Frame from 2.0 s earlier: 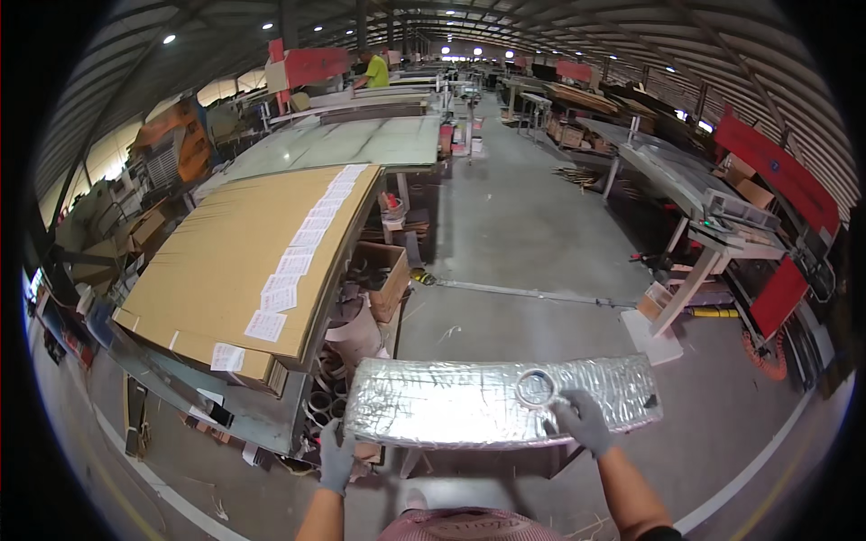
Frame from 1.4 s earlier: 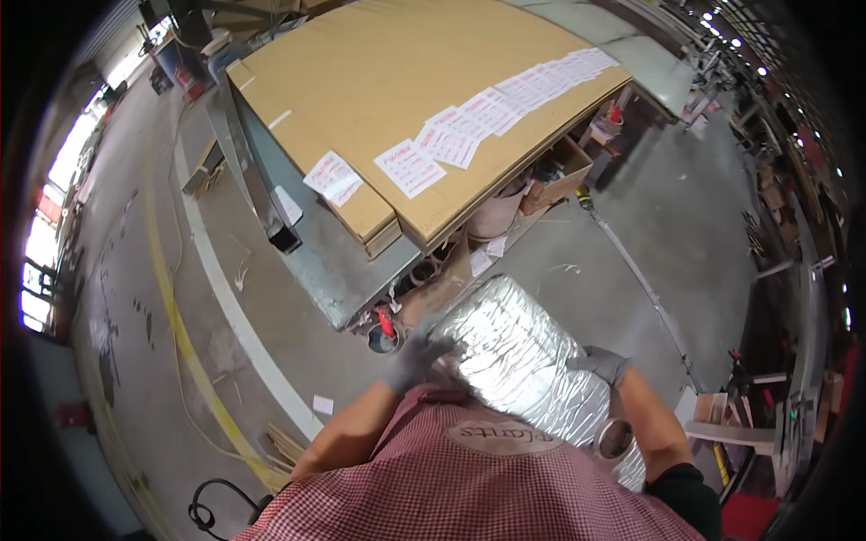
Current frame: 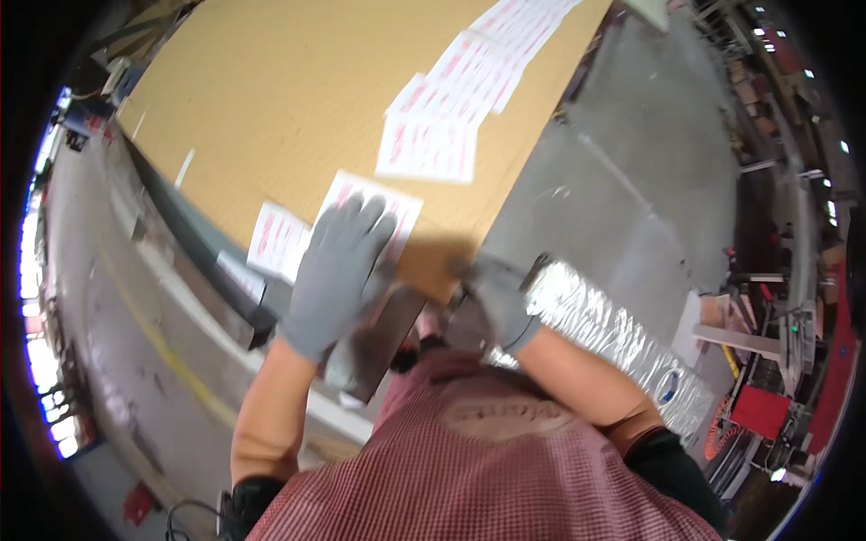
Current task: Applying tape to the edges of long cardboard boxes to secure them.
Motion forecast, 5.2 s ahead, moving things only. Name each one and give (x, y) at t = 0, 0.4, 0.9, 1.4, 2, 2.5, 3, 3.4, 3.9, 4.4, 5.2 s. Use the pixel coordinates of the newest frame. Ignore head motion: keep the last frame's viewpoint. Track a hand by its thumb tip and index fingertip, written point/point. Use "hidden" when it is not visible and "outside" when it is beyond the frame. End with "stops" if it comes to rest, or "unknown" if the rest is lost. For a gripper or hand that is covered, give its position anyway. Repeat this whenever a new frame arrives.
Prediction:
roll of white tape: (668, 387) (668, 387) (668, 387) (668, 387) (668, 387) (658, 376) (613, 353) (569, 217) (480, 332) (506, 358) (561, 273)
labelled bundle of long cardboard strips: (277, 183) (256, 187) (267, 183) (294, 208) (368, 256) (394, 256) (394, 256) (394, 256) (391, 262) (402, 263) (461, 296)
left hand: (383, 260)/(389, 223) (379, 284)/(375, 239) (392, 286)/(386, 240) (428, 297)/(428, 250) (496, 354)/(506, 308) (531, 387)/(540, 381) (572, 387)/(570, 386) (453, 379)/(451, 385) (490, 318)/(494, 303) (525, 335)/(497, 327) (584, 370)/(578, 355)
right hand: (445, 281)/(431, 268) (431, 273)/(418, 271) (440, 269)/(421, 269) (491, 280)/(462, 266) (635, 359)/(618, 346) (652, 396)/(657, 382) (603, 394)/(603, 381) (567, 245)/(555, 240) (495, 335)/(470, 292) (506, 329)/(515, 304) (571, 294)/(558, 277)

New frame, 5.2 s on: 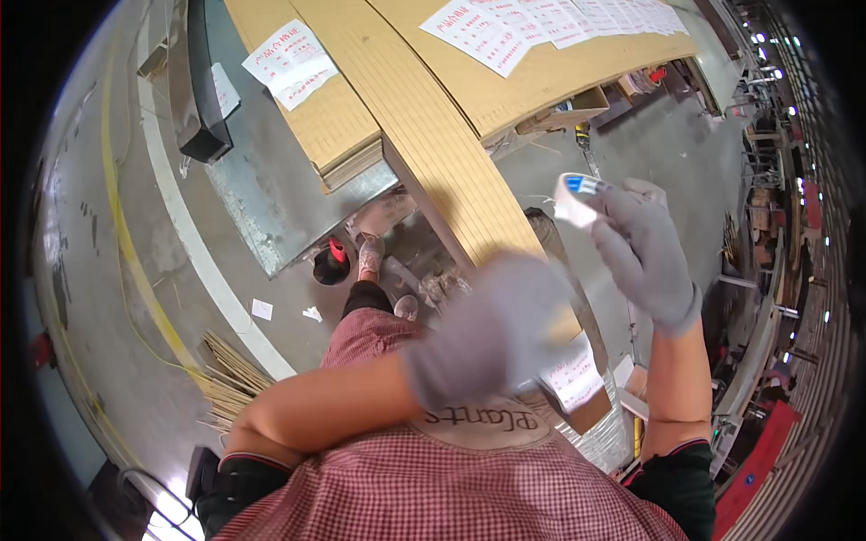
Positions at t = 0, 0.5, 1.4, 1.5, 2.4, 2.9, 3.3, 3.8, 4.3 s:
roll of white tape: (582, 199) (580, 210) (575, 230) (565, 234) (533, 193) (406, 280) (544, 222) (601, 171) (528, 259)
labelled bundle of long cardboard strips: (453, 183) (476, 202) (446, 139) (432, 135) (481, 214) (456, 190) (514, 285) (555, 349) (585, 413)
left hand: (553, 341)/(552, 320) (439, 251)/(445, 257) (521, 261)/(519, 233) (520, 269)/(522, 235) (435, 272)/(442, 267) (391, 342)/(366, 312) (506, 249)/(507, 220) (530, 299)/(560, 272) (497, 342)/(481, 321)
right hand: (581, 233)/(571, 211) (493, 210)/(474, 208) (577, 236)/(575, 237) (566, 253)/(573, 249) (521, 218)/(507, 212) (461, 258)/(477, 195) (572, 220)/(561, 212) (602, 184)/(599, 175) (545, 326)/(524, 301)

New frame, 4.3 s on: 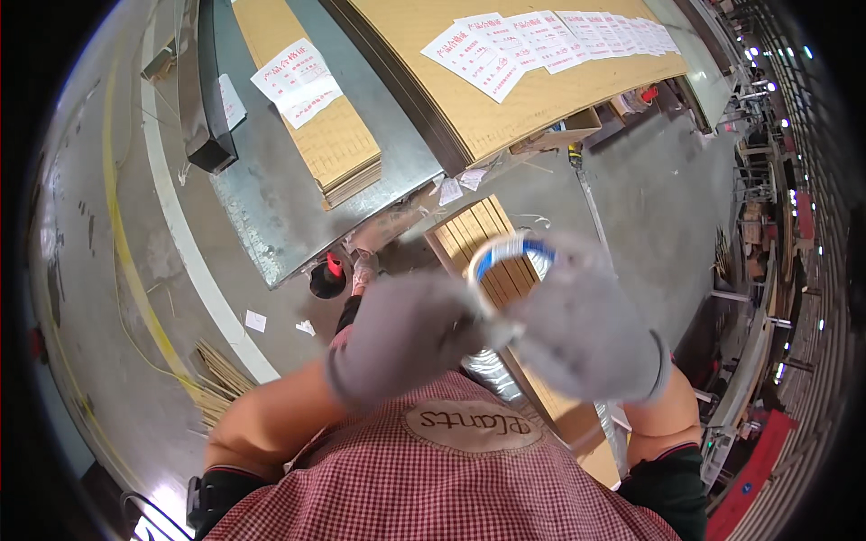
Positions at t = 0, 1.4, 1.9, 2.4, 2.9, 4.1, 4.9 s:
roll of white tape: (514, 275) (478, 294) (508, 163) (531, 29) stops
labelled bundle of long cardboard strips: (571, 417) (513, 388) (539, 372) (535, 350) (545, 376) (268, 30) (260, 29)
labelled bundle of long cardboard strips: (280, 47) (280, 47) (280, 47) (291, 14) (308, 2) stops
foil-covered support stand: (507, 379) (507, 379) (507, 379) (507, 379) (507, 379) (523, 344) (570, 339)
left hand: (486, 353)/(470, 333) (516, 250)/(509, 246) (503, 288)/(517, 220) (344, 95)/(313, 62) (512, 358)/(559, 317) (330, 105)/(301, 67) (431, 99)/(451, 78)
right hand: (531, 337)/(511, 314) (469, 283)/(471, 258) (524, 257)/(532, 253) (584, 150)/(606, 86) (533, 418)/(571, 368) (560, 321)/(553, 307) (491, 148)/(459, 148)

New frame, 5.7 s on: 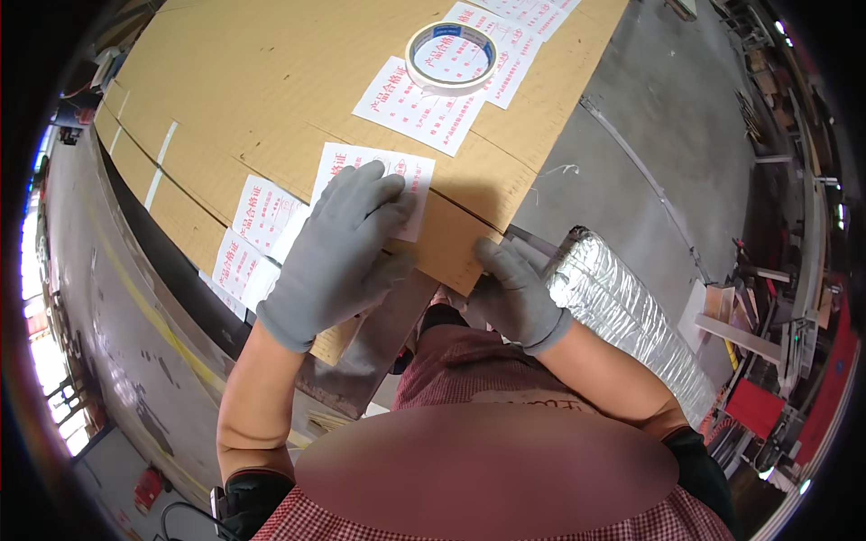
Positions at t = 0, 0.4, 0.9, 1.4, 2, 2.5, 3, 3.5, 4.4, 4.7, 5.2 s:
roll of white tape: (451, 58) (451, 58) (451, 58) (451, 58) (517, 136) (608, 351) (491, 292) (523, 383) (475, 299) (486, 305) (489, 305)
labelled bundle of long cardboard strips: (284, 156) (312, 162) (333, 194) (373, 209) (393, 218) (393, 218) (393, 218) (439, 233) (430, 245) (437, 249) (434, 257)
left hand: (392, 260)/(408, 203) (413, 275)/(439, 215) (465, 305)/(485, 251) (536, 343)/(545, 312) (486, 323)/(467, 330) (517, 403)/(506, 406) (513, 291)/(510, 277) (519, 400)/(475, 401) (511, 311)/(492, 292) (520, 324)/(507, 307) (509, 312)/(504, 316)
right hand: (481, 241)/(447, 233) (495, 269)/(471, 259) (541, 287)/(506, 279) (652, 238)/(634, 237) (536, 189)/(537, 178) (623, 332)/(607, 318) (543, 276)/(530, 224) (523, 320)/(529, 270) (523, 310)/(543, 289) stops

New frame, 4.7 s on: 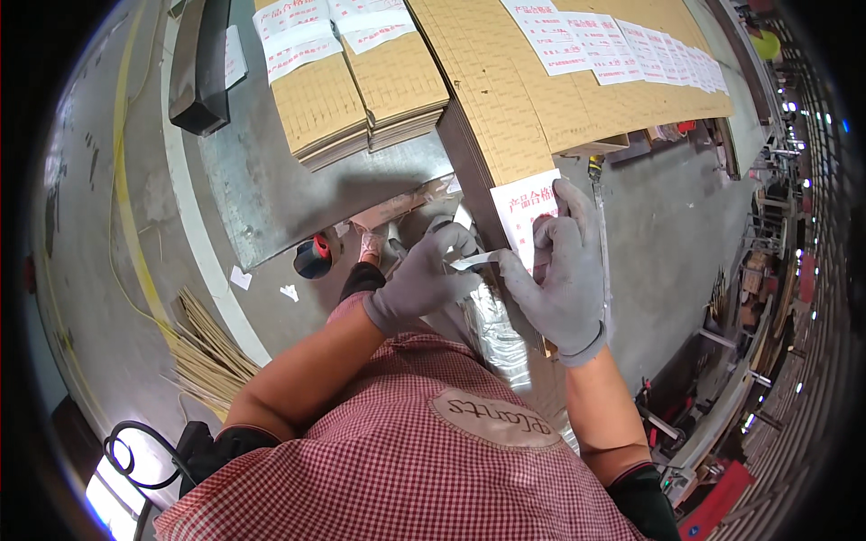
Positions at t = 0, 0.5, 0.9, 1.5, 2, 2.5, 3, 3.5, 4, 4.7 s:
roll of white tape: (457, 237) (457, 242) (464, 232) (530, 291) (616, 247) (598, 292) (568, 352) (455, 251) (519, 286) (596, 208)
labelled bundle of long cardboard strips: (497, 115) (492, 116) (492, 120) (495, 113) (510, 106) (511, 111) (527, 204) (506, 191) (496, 131) (537, 270)
left hand: (474, 280)/(472, 256) (469, 263)/(460, 266) (495, 249)/(492, 237) (485, 335)/(487, 335) (573, 257)/(573, 238) (550, 272)/(585, 247) (467, 371)/(455, 362) (486, 262)/(487, 255) (576, 255)/(542, 240) (564, 338)/(591, 324)
right hand: (509, 250)/(543, 237) (504, 251)/(542, 241) (505, 253)/(540, 240) (506, 253)/(544, 233) (630, 233)/(616, 220) (556, 225)/(561, 231) (597, 348)/(583, 341) (524, 249)/(543, 193) (549, 248)/(552, 216) (596, 215)/(595, 217)

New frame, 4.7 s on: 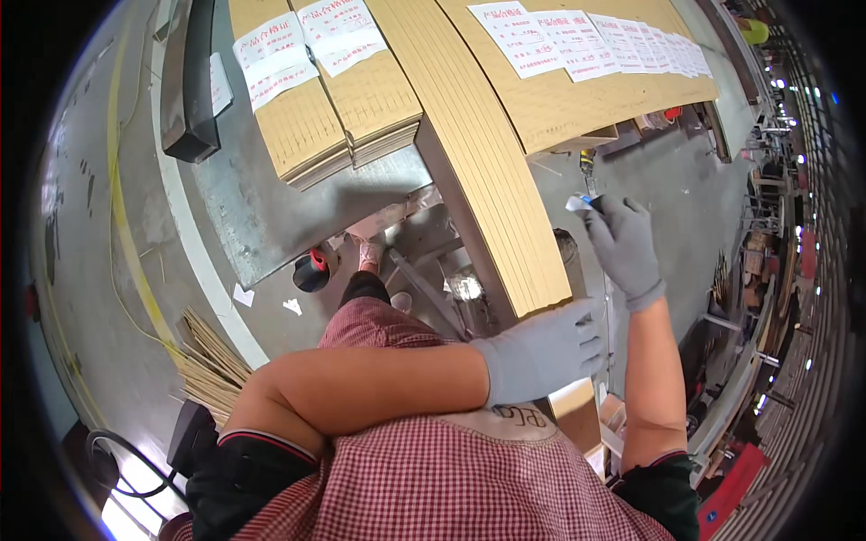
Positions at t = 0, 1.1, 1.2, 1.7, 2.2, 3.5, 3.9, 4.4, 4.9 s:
roll of white tape: (586, 206) hidden hidden (508, 296) hidden (550, 356) (479, 303) (436, 271) (545, 278)
labelled bundle of long cardboard strips: (528, 270) (527, 260) (519, 256) (529, 333) (540, 293) (561, 372) (561, 372) (543, 380) (544, 387)
left hand: (560, 336)/(586, 321) (476, 266)/(480, 264) (494, 260)/(498, 253) (541, 314)/(514, 289) (556, 272)/(571, 238) (464, 377)/(450, 368) (472, 273)/(470, 278) (419, 289)/(397, 281) (571, 290)/(539, 281)
right hand: (587, 213)/(586, 215) (564, 230)/(568, 196) (503, 283)/(527, 214) (500, 273)/(540, 212) (557, 238)/(578, 243) (603, 327)/(592, 336) (516, 255)/(498, 248) (490, 280)/(492, 221) (523, 277)/(537, 254)

